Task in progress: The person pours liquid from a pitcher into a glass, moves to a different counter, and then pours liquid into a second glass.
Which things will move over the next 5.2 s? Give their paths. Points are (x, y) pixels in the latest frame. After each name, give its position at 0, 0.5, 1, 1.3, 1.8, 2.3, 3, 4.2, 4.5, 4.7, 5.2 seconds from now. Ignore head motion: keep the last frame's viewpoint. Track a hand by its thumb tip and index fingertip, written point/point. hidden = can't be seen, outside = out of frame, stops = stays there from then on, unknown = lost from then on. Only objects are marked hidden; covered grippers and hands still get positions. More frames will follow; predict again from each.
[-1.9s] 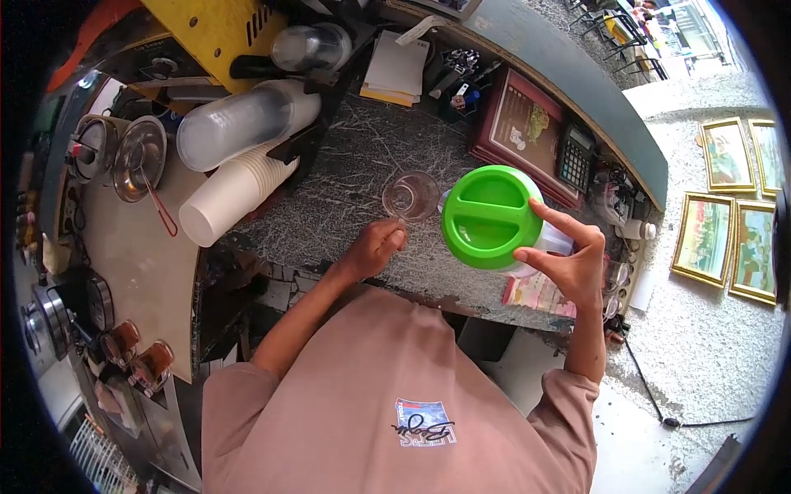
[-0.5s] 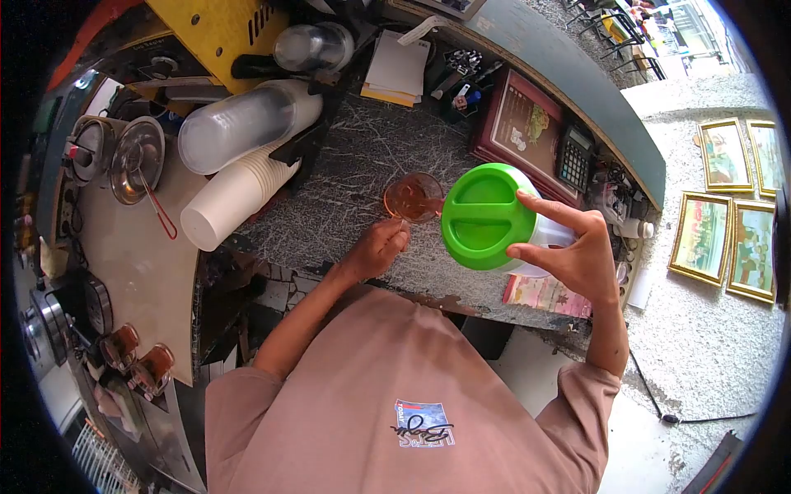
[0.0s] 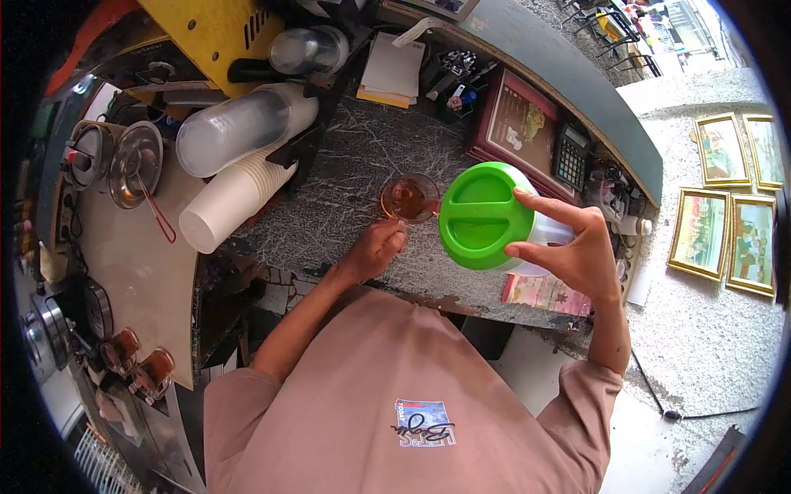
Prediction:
plastic pitcher with green lid: (499, 217) (501, 217) (500, 218) (498, 218) (492, 218) (505, 228) (576, 252) stops
clear glass mug: (409, 200) (409, 201) (410, 201) (408, 201) (407, 201) (410, 200) (409, 199) (392, 182) (367, 151) (358, 139) (361, 139)
left hand: (400, 237)/(399, 245) (400, 235)/(396, 247) (400, 235)/(396, 246) (400, 236)/(396, 246) (399, 236)/(396, 247) (399, 235)/(396, 249) (402, 234)/(405, 233) (383, 211)/(387, 217) (361, 179)/(367, 184) (354, 166)/(360, 172) (337, 190)/(328, 176)
right hand: (510, 260)/(517, 194) (511, 253)/(516, 191) (511, 253)/(517, 191) (510, 258)/(515, 192) (506, 256)/(511, 192) (545, 262)/(567, 223) (611, 294)/(615, 283) (389, 207)/(412, 171) (369, 181)/(393, 148) (363, 172)/(387, 139) (467, 271)/(468, 265)

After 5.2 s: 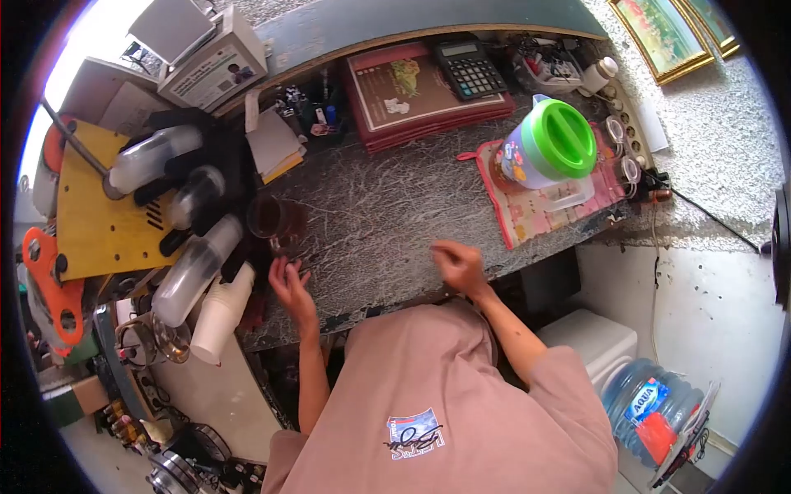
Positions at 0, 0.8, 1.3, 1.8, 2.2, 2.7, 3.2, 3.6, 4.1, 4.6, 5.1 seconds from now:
plastic pitcher with green lid: (546, 147) (546, 147) (546, 147) (546, 147) (546, 147) (546, 147) (520, 138) (447, 198) (424, 205) stops
clear glass mug: (627, 173) (632, 190) (457, 277) (358, 246) (355, 242) stops
left hand: (284, 265)/(278, 258) (365, 277)/(366, 273) (430, 311)/(422, 253) (375, 277)/(352, 221) (372, 276)/(346, 214) (376, 282)/(367, 268) (374, 271)/(379, 268) (369, 271)/(374, 270) stops
right hand: (438, 252)/(434, 246) (612, 191)/(615, 194) (492, 269)/(460, 268) (382, 232)/(353, 268) (382, 247)/(375, 279) (570, 176)/(592, 155) (540, 154)/(560, 119) (443, 235)/(432, 163) (403, 257)/(380, 186) (395, 250)/(368, 192) (392, 254)/(361, 193)

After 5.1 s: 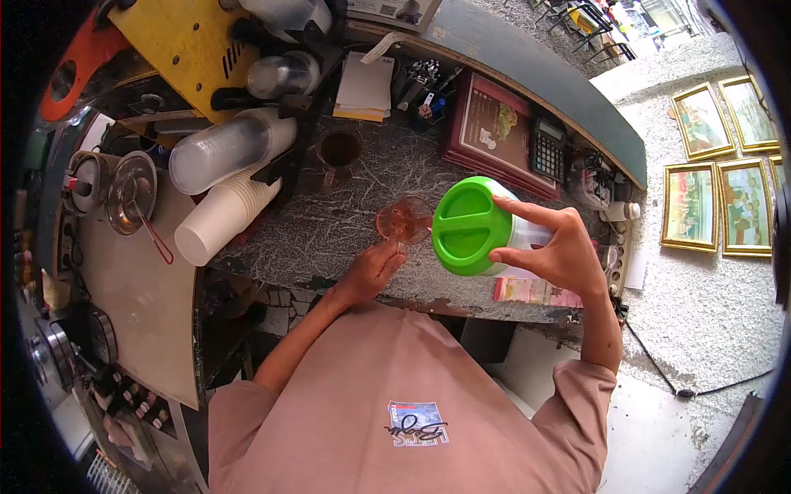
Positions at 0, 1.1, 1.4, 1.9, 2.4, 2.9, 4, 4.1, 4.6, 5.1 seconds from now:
plastic pitcher with green lid: (487, 228) (484, 227) (483, 227) (483, 227) (483, 232) (533, 253) (567, 246) stops
clear glass mug: (403, 221) (403, 221) (404, 221) (404, 221) (402, 221) (406, 221) (405, 222) (405, 221) (401, 230) (310, 271)
left hand: (402, 258)/(398, 258) (403, 259)/(400, 257) (401, 257)/(401, 258) (403, 259)/(399, 257) (402, 257)/(401, 259) (402, 256)/(402, 260) (405, 251)/(404, 258) (406, 251)/(403, 260) (393, 255)/(390, 259) (302, 311)/(280, 285)

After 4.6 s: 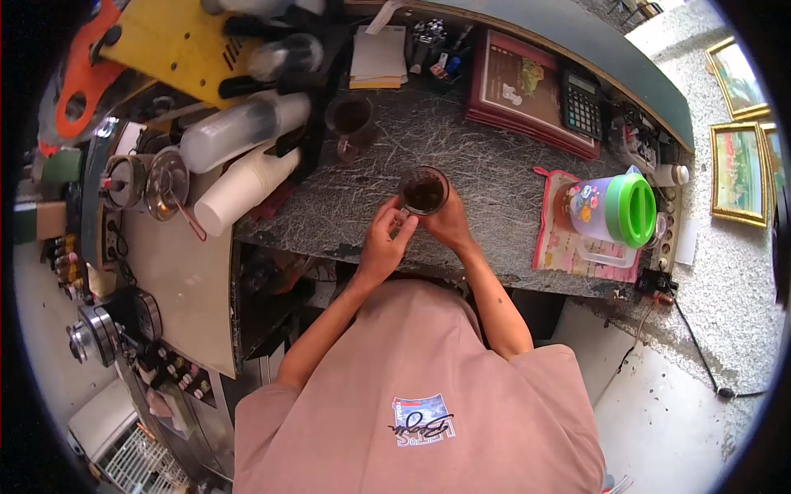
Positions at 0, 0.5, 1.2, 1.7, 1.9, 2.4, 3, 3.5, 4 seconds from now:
clear glass mug: (423, 193) (325, 240) (193, 325) (189, 350) (188, 354) (178, 351) (166, 346) stops
left hand: (411, 218)/(411, 222) (320, 276)/(301, 252) (202, 329)/(179, 321) (193, 351)/(177, 351) (191, 354)/(178, 355) (180, 352)/(167, 353) (167, 352)/(154, 349) (167, 350)/(154, 349) (178, 354)/(175, 354)
right hand: (407, 214)/(421, 176) (322, 253)/(325, 223) (207, 331)/(188, 307) (205, 353)/(184, 336) (203, 356)/(183, 341) (193, 352)/(175, 339) (183, 347)/(167, 334) stops

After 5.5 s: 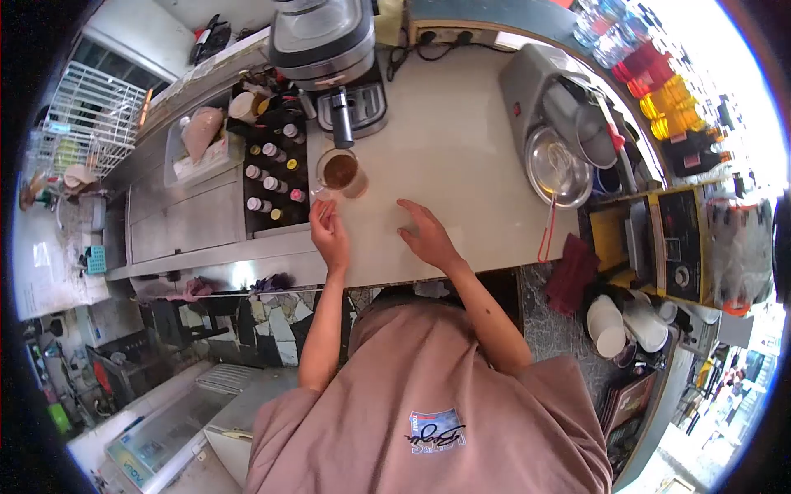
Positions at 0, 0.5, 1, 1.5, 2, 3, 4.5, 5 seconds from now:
clear glass mug: (627, 354) (627, 354) (627, 354) (630, 364) (605, 379) (425, 291) (345, 238) (343, 237)
left hand: (336, 214)/(323, 199) (405, 253)/(397, 238) (518, 328)/(522, 325) (537, 352)/(540, 346) (533, 355)/(535, 348) (418, 321)/(406, 260) (361, 270)/(344, 230) (345, 275)/(341, 227)
right hand: (402, 232)/(400, 202) (484, 291)/(489, 274) (576, 366)/(583, 363) (604, 348)/(620, 340) (576, 364)/(594, 357) (415, 291)/(433, 256) (355, 254)/(360, 218) (356, 257)/(357, 219)

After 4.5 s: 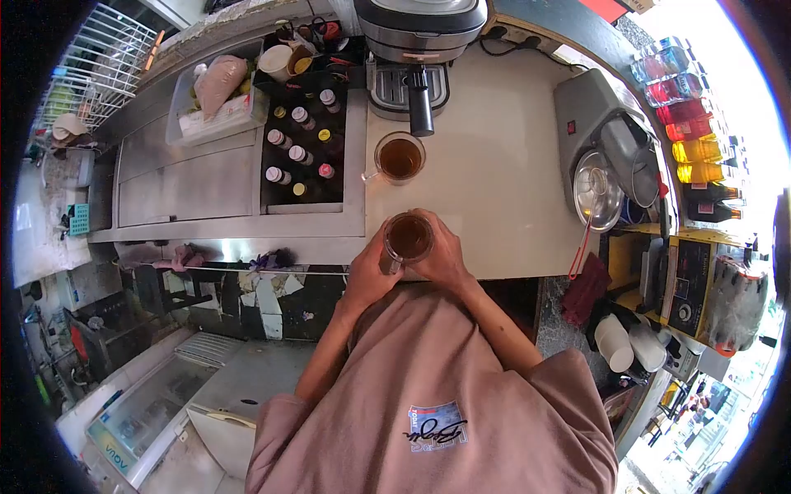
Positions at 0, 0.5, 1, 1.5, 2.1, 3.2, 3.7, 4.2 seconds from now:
clear glass mug: (408, 238) (408, 237) (407, 236) (407, 237) (405, 232) (406, 227) stops
left hand: (401, 267)/(389, 221) (387, 271)/(387, 218) (394, 190)/(377, 157) (393, 175)/(381, 153) (384, 182)/(368, 157) (377, 237)/(375, 224) (369, 237)/(370, 228) (371, 179)/(366, 163)

